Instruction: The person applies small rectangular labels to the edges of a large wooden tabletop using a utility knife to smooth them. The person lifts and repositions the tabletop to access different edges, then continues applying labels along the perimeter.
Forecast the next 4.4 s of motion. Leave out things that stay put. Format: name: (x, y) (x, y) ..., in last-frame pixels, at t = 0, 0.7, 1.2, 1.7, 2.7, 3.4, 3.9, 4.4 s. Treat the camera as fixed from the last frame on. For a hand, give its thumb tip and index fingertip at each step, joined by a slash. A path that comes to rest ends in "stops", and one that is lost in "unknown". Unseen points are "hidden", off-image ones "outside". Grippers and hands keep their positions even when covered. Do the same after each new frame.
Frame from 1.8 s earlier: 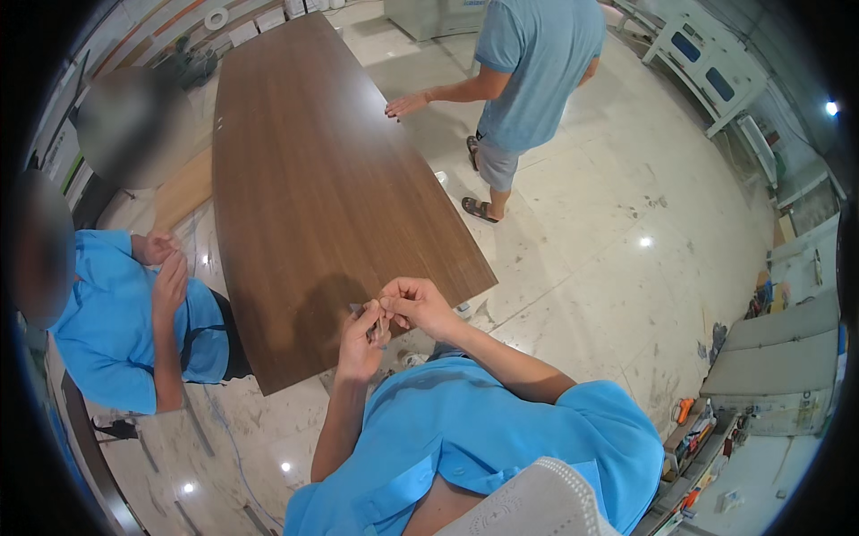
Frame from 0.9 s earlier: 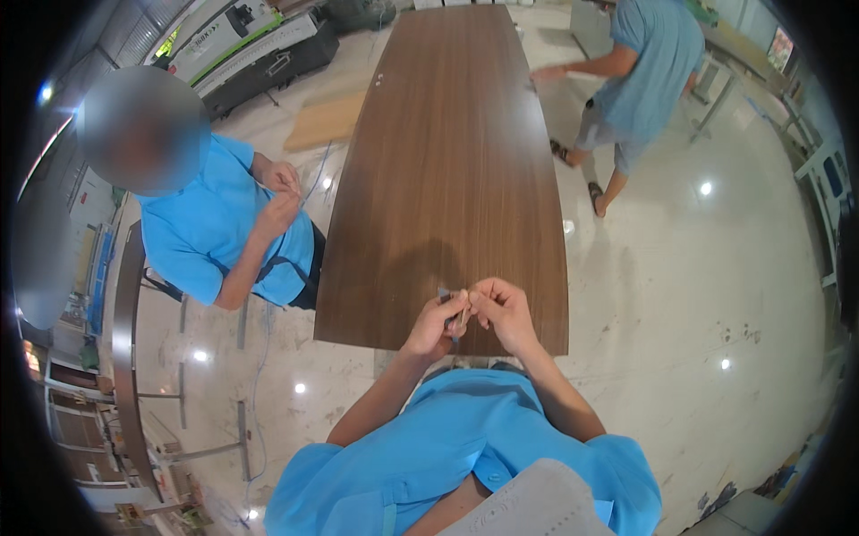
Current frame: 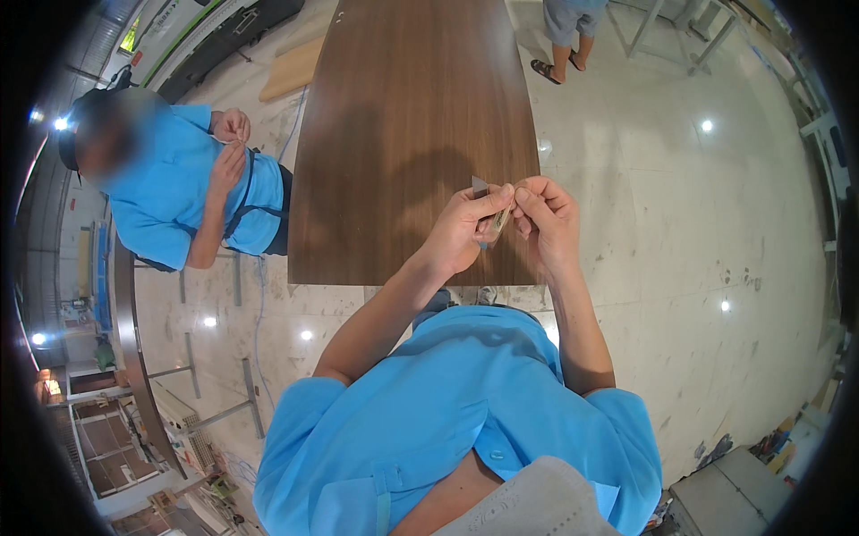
small gold rectangular label: (501, 218) (504, 239) (487, 243) (477, 241) (466, 246) stops
gray utility knife blade: (481, 194) (484, 219) (468, 218) (458, 215) (446, 225) stops
left hand: (505, 186)/(507, 206) (506, 208)/(505, 231) (492, 214)/(494, 230) (482, 213)/(482, 227) (471, 225)/(475, 232) stops
right hand: (523, 190)/(518, 194) (517, 213)/(511, 213) (511, 220)/(503, 220) (501, 216)/(493, 217) (490, 228)/(484, 227) stops

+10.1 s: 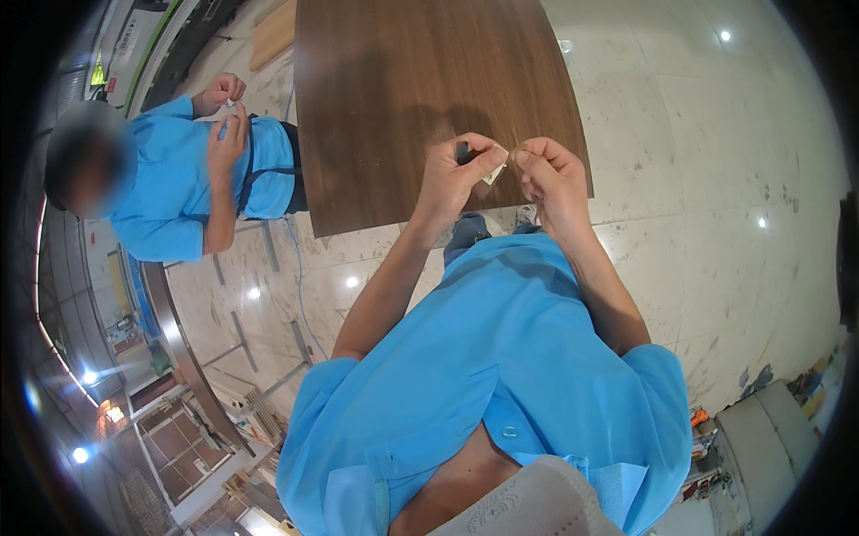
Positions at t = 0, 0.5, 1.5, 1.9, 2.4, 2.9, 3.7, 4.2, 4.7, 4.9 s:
small gold rectangular label: (495, 167) (495, 146) (342, 141) (328, 127) (324, 121) (312, 117) hidden hidden hidden hidden
small gold rectangular label: (230, 103) (230, 103) (230, 103) (249, 118) (252, 136) (294, 178) (323, 208) (338, 231) (410, 234) (440, 220)
gray utility knife blade: (463, 153) (455, 138) (321, 171) (310, 156) (305, 154) (299, 151) (399, 182) (412, 189) (444, 211) (456, 215)
left hand: (500, 151)/(501, 157) (486, 128)/(494, 132) (333, 152)/(332, 153) (319, 138)/(322, 136) (313, 133)/(317, 128) (307, 129)/(310, 128) (413, 179)/(431, 186) (435, 198)/(444, 197) (466, 225)/(469, 226) (479, 224)/(481, 226)
right hand: (519, 156)/(515, 155) (516, 157)/(511, 150) (389, 91)/(396, 75) (383, 77)/(390, 76) (403, 94)/(408, 96) (426, 150)/(430, 148) (462, 193)/(445, 182) (470, 209)/(462, 193) (475, 232)/(481, 229) (490, 232)/(494, 234)

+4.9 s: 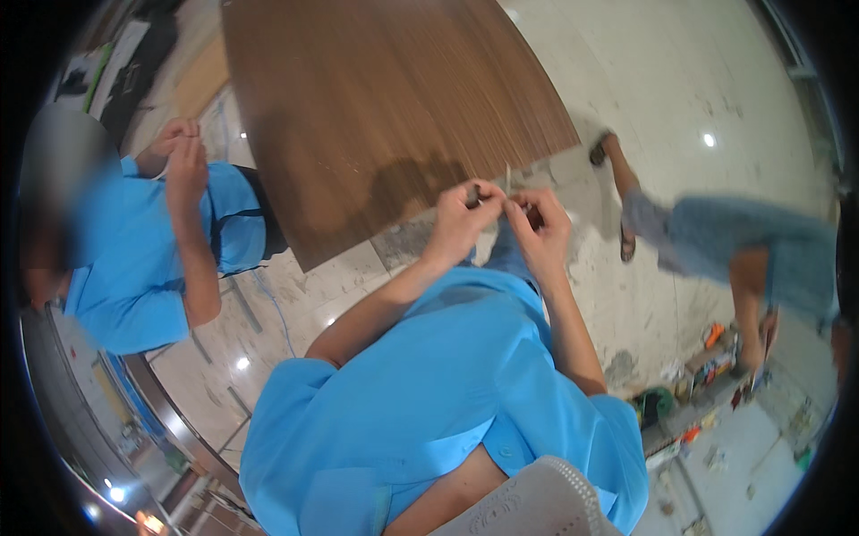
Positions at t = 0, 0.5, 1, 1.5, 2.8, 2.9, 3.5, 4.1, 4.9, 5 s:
small gold rectangular label: (509, 181) (537, 151) (542, 161) (529, 180) (446, 186) (444, 186) (436, 183) (447, 189) (465, 190) (465, 189)
gray utility knife blade: (472, 197) (497, 167) (509, 216) (503, 210) (518, 157) (518, 156) (537, 146) (557, 136) (558, 134) (563, 145)
left hand: (500, 200)/(501, 202) (520, 164)/(520, 168) (530, 214)/(527, 205) (518, 200)/(518, 193) (437, 209)/(446, 198) (437, 211)/(446, 200) (430, 210)/(438, 199) (442, 208)/(449, 201) (462, 204)/(465, 199) (463, 202)/(466, 197)
right hand: (512, 205)/(517, 205) (558, 150)/(559, 154) (558, 167)/(560, 162) (542, 208)/(541, 199) (517, 160)/(514, 153) (510, 170)/(506, 163) (550, 145)/(550, 138) (568, 144)/(558, 139) (580, 142)/(569, 136) (582, 144)/(570, 139)

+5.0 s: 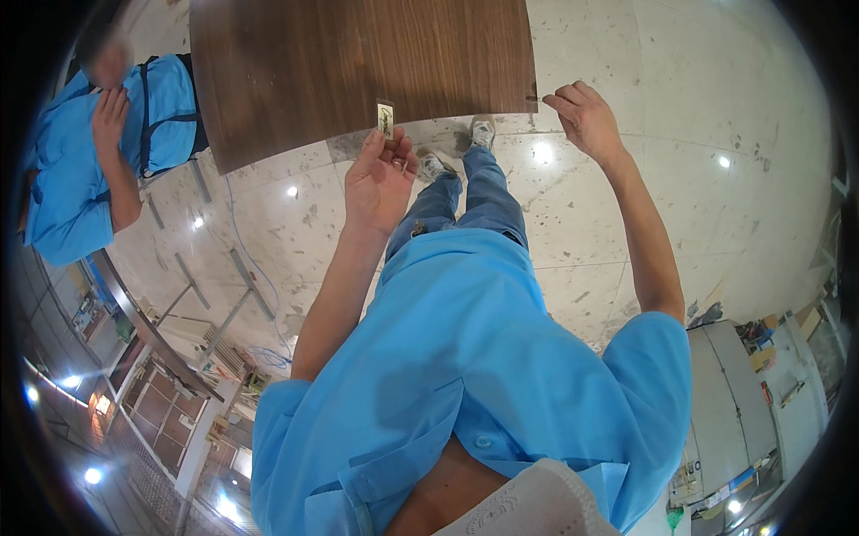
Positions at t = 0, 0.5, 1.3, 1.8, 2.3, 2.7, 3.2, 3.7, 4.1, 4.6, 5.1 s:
small gold rectangular label: (385, 121) (390, 121) (396, 122) (397, 123) (400, 123) (380, 112) (469, 105) (499, 95) (501, 91) (510, 80) (501, 86)
gray utility knife blade: (537, 99) (539, 90) (538, 98) (534, 98) (534, 111) (499, 36) (529, 119) (535, 92) (533, 89) (544, 75) (536, 83)
left hand: (373, 138)/(382, 132) (378, 137)/(385, 130) (381, 138)/(391, 132) (385, 138)/(392, 133) (386, 139)/(394, 132) (367, 128)/(377, 121) (458, 110)/(455, 108) (491, 98)/(486, 92) (491, 92)/(484, 88) (497, 78)/(488, 79) (492, 85)/(481, 85)
right hand: (562, 108)/(549, 97) (566, 109)/(553, 96) (565, 111)/(549, 99) (560, 110)/(545, 97) (558, 121)/(545, 112) (505, 31)/(494, 29) (516, 114)/(513, 110) (515, 92)/(516, 97) (516, 89)/(520, 94) (529, 78)/(527, 83) (516, 87)/(525, 91)

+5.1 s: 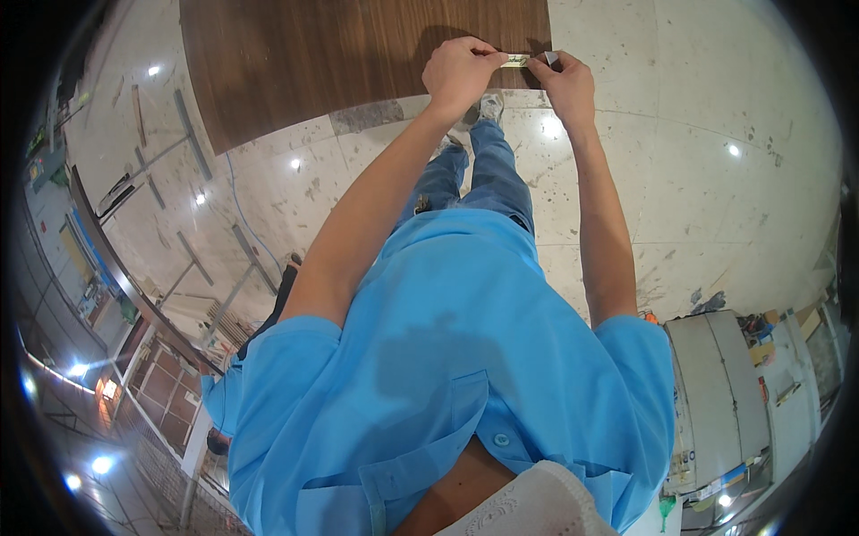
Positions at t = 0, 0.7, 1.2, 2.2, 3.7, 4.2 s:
gray utility knife blade: (552, 59) (564, 71) (566, 89) hidden (544, 57) (546, 59)
right hand: (530, 62)/(540, 66) (567, 70)/(564, 72) (566, 88)/(564, 89) unknown

